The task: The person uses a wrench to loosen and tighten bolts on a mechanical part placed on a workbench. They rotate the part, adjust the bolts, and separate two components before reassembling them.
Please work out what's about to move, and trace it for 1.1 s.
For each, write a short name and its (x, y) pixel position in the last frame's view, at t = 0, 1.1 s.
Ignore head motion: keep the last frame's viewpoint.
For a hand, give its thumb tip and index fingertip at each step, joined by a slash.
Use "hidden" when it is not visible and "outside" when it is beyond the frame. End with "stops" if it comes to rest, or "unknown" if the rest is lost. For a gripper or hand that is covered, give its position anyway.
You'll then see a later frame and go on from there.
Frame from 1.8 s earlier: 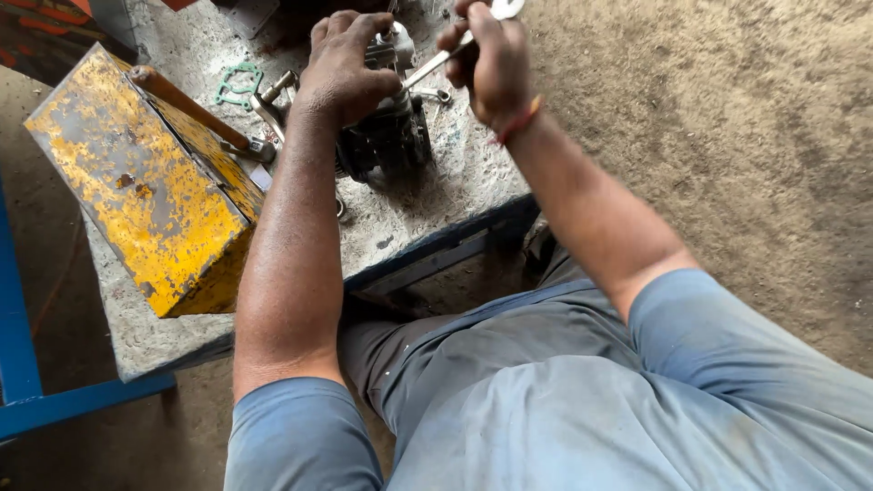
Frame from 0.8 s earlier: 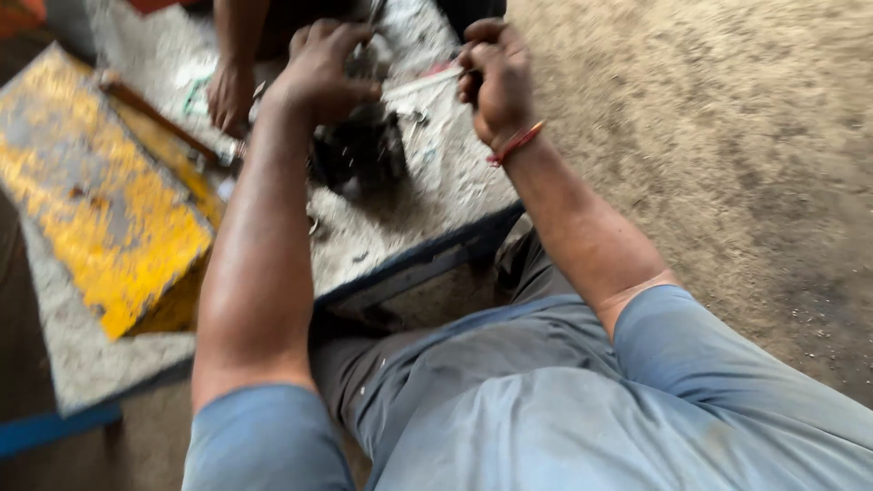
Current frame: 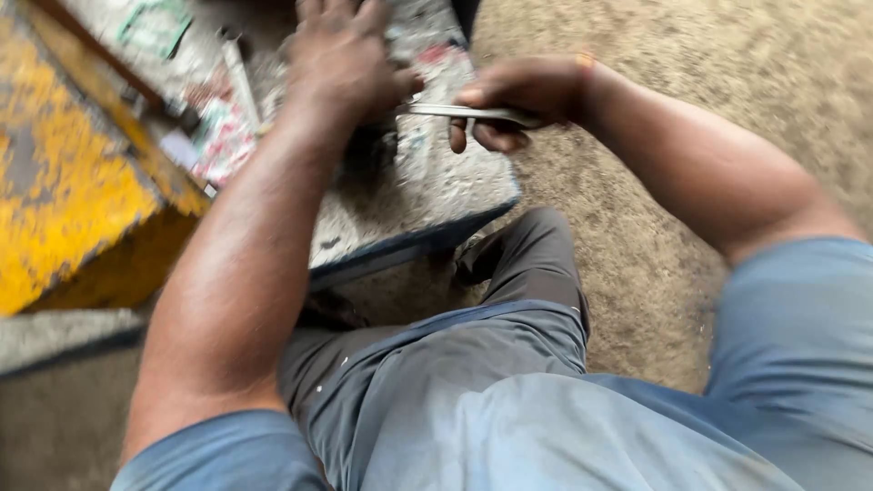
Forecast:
silver combination wrench: (471, 112) (547, 227)
black and silver compressor with gear: (366, 136) (379, 169)
left hand: (423, 80)/(389, 4) (412, 184)/(454, 138)
right hand: (466, 106)/(464, 144) (535, 245)/(527, 239)

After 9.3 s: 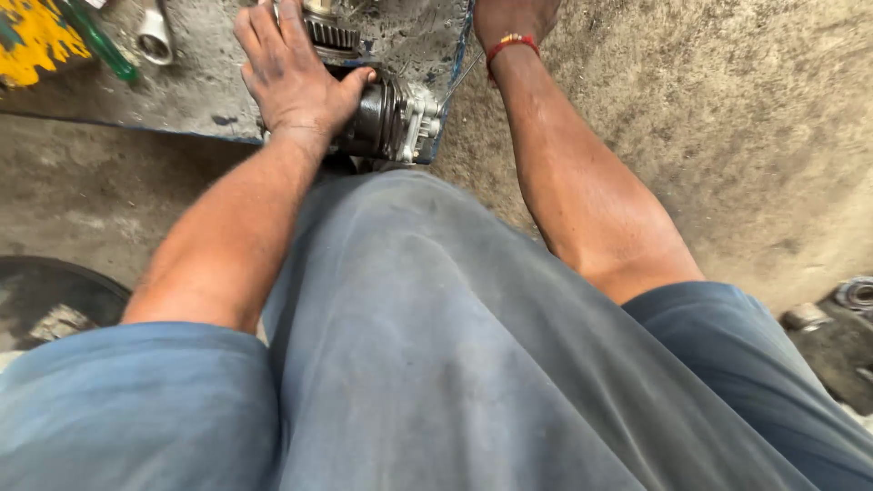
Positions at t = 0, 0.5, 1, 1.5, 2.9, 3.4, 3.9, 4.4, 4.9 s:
silver combination wrench: hidden (460, 59) (462, 67) (467, 81) (453, 18) (461, 25) (469, 31) (467, 189) (461, 159)
black and silver compressor with gear: (357, 112) (359, 121) (357, 121) (360, 121) (347, 93) (339, 85) (345, 96) (368, 68) (415, 93)
left hand: (368, 67)/outside (368, 68)/outside (362, 71)/(264, 5) (364, 73)/(274, 22) (364, 68)/(282, 6) (360, 64)/outside (353, 54)/outside (379, 35)/outside (421, 155)/(449, 50)

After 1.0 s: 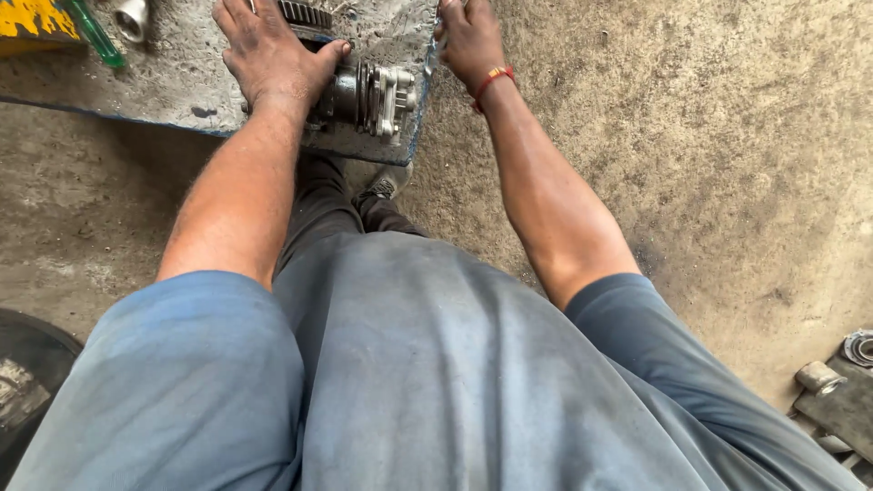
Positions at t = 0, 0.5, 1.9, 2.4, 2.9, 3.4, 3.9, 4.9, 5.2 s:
silver combination wrench: (432, 44) (436, 53) (424, 0) (432, 6) (439, 13) (438, 158) (435, 137) (441, 148) (424, 150)
black and silver compressor with gear: (334, 93) (338, 95) (325, 64) (316, 54) (322, 66) (345, 42) (385, 59) (388, 50) (381, 27)
left hand: (340, 45)/outside (342, 47)/outside (341, 42)/outside (337, 37)/outside (330, 28)/outside (354, 9)/outside (393, 122)/(416, 19) (383, 81)/(427, 14) (382, 90)/(415, 12)
right hand: (448, 1)/(440, 21) (444, 19)/(434, 42) outside outside outside/(438, 15) (443, 178)/(434, 167) (430, 155)/(423, 153) (447, 149)/(430, 170) (409, 158)/(415, 164)

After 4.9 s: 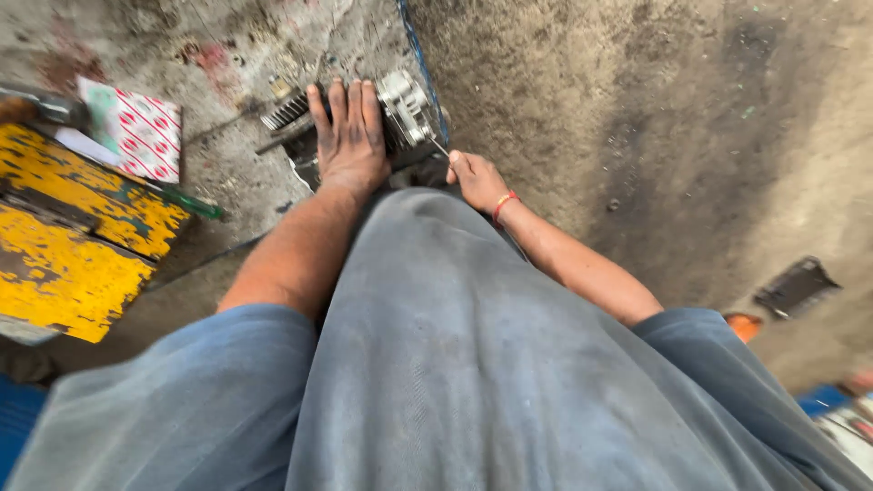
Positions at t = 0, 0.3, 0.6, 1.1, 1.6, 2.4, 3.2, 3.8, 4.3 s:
silver combination wrench: (449, 157) (437, 171) (457, 155) (449, 132) (436, 123) (431, 121) (431, 137) (448, 137) (461, 137)
black and silver compressor with gear: (357, 131) (341, 122) (362, 131) (351, 124) (360, 126) (367, 130) (359, 136) (348, 148) (352, 137)
left hand: (371, 153)/(361, 83) (375, 160)/(352, 91) (381, 153)/(359, 86) (406, 154)/(355, 72) (403, 147)/(363, 71) (408, 154)/(371, 77) (403, 162)/(370, 86) (393, 171)/(368, 95) (392, 175)/(365, 96)
right hand: (453, 154)/(454, 179) (431, 187)/(439, 185) (450, 161)/(453, 160) (454, 142)/(454, 144) (446, 137)/(443, 135) (450, 135)/(437, 123) (447, 164)/(443, 139) (448, 177)/(450, 129) (466, 153)/(461, 156)

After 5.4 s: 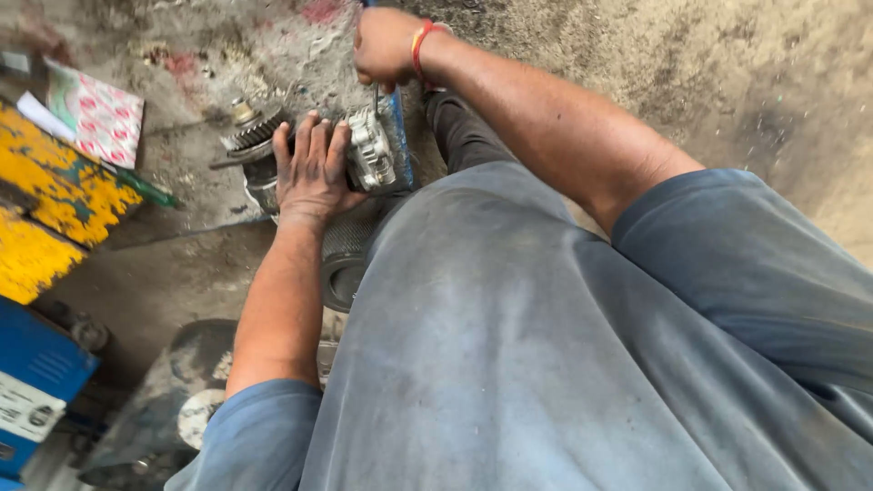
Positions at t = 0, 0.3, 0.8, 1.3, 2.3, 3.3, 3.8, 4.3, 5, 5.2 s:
silver combination wrench: (375, 90) (375, 94) (367, 97) (376, 71) (394, 80) (392, 58) (379, 66) (383, 59) (378, 55) (384, 50)
black and silver compressor with gear: (321, 157) (322, 173) (322, 187) (329, 185) (331, 179) (342, 171) (350, 173) (343, 176) (347, 170) (351, 173)
left hand: (363, 197)/(343, 122) (365, 209)/(346, 130) (381, 218)/(349, 144) (267, 166)/(257, 200) (335, 169)/(279, 200) (318, 158)/(270, 189) (326, 161)/(272, 193) (327, 160)/(276, 197) (340, 164)/(289, 196) (336, 162)/(288, 194)
right hand: (365, 69)/(371, 81) (364, 67)/(362, 80) (351, 59)/(352, 79) (372, 40)/(363, 46) outside (381, 17)/(385, 24) (359, 12)/(366, 20) outside outside outside

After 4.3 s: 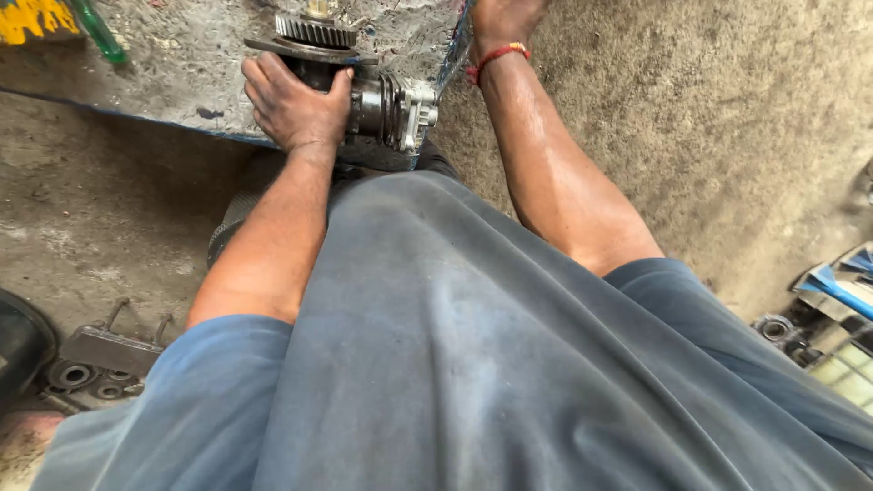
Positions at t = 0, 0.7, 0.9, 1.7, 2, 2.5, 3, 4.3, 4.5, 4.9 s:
silver combination wrench: (456, 57) (463, 53) (463, 54) (479, 141) (463, 141) (466, 116) (463, 122) (473, 133) (460, 161) (467, 155)
black and silver compressor with gear: (349, 104) (356, 102) (358, 108) (363, 114) (362, 111) (365, 124) (367, 123) (374, 133) stops
left hand: (348, 77)/(263, 55) (354, 92)/(275, 67) (354, 87)/(279, 65) (352, 78)/(271, 53) (349, 78)/(270, 52) (346, 92)/(280, 82) (318, 88)/(290, 100) (331, 96)/(283, 104) (335, 91)/(279, 100) (329, 89)/(287, 100)
right hand: outside outside outside (493, 110)/(482, 127) (480, 109)/(469, 125) (481, 92)/(475, 91) (494, 63)/(476, 52) (472, 113)/(463, 128) (469, 136)/(460, 150) (473, 136)/(471, 131)

